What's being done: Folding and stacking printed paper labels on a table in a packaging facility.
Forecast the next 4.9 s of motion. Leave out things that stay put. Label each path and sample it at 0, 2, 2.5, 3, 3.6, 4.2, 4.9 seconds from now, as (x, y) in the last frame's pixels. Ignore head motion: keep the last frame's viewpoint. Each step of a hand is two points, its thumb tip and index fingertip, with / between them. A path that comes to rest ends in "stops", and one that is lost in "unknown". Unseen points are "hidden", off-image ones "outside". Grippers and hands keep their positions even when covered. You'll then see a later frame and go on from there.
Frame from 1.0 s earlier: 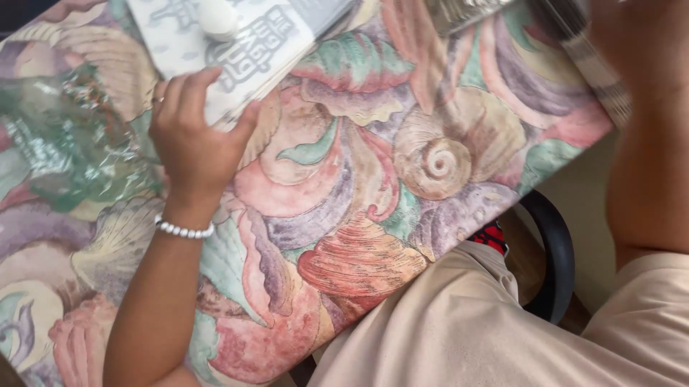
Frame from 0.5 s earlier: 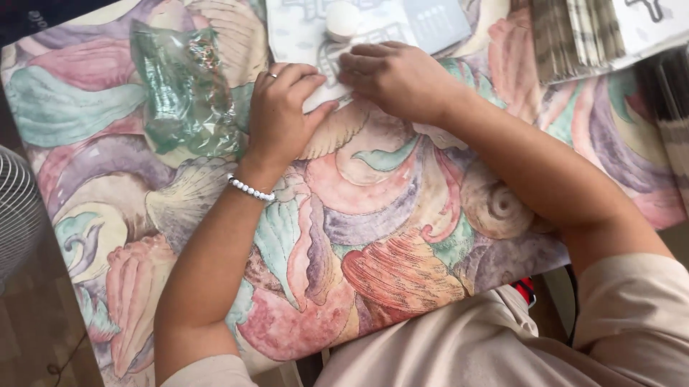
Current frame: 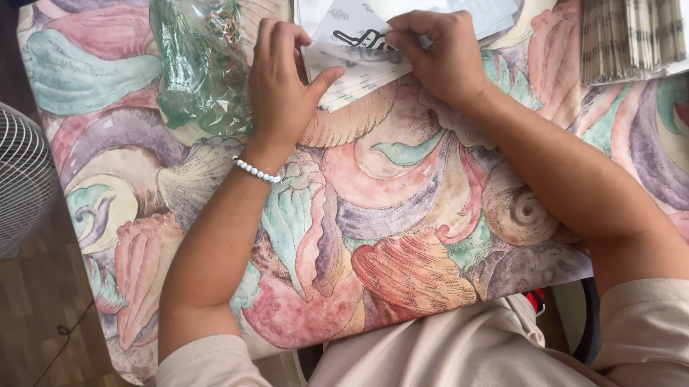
white printed paper label sheet: (393, 24) (360, 69) (315, 54) (379, 122) (420, 140) (442, 148) (452, 142)
left hand: (345, 69)/(304, 47) (338, 42)/(318, 44) (303, 57)/(303, 34) (347, 149)/(340, 159) (285, 118)/(262, 93) (334, 92)/(328, 74) (341, 112)/(337, 87)

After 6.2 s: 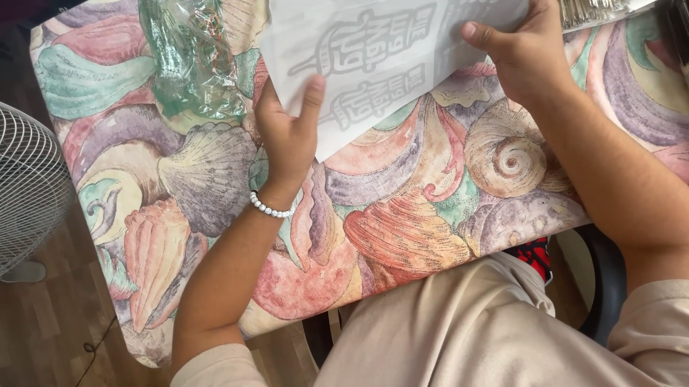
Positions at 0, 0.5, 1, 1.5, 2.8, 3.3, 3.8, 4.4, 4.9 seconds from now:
white printed paper label sheet: (382, 59) (394, 69) (384, 62) (390, 63) (384, 49) (376, 41) (431, 144) (411, 154) (411, 155)
left hand: (320, 81)/(306, 65) (326, 87)/(324, 76) (330, 87)/(319, 71) (328, 87)/(321, 73) (328, 85)/(331, 75) (326, 86)/(330, 72) (340, 176)/(324, 145) (331, 97)/(337, 94) (326, 100)/(330, 102)

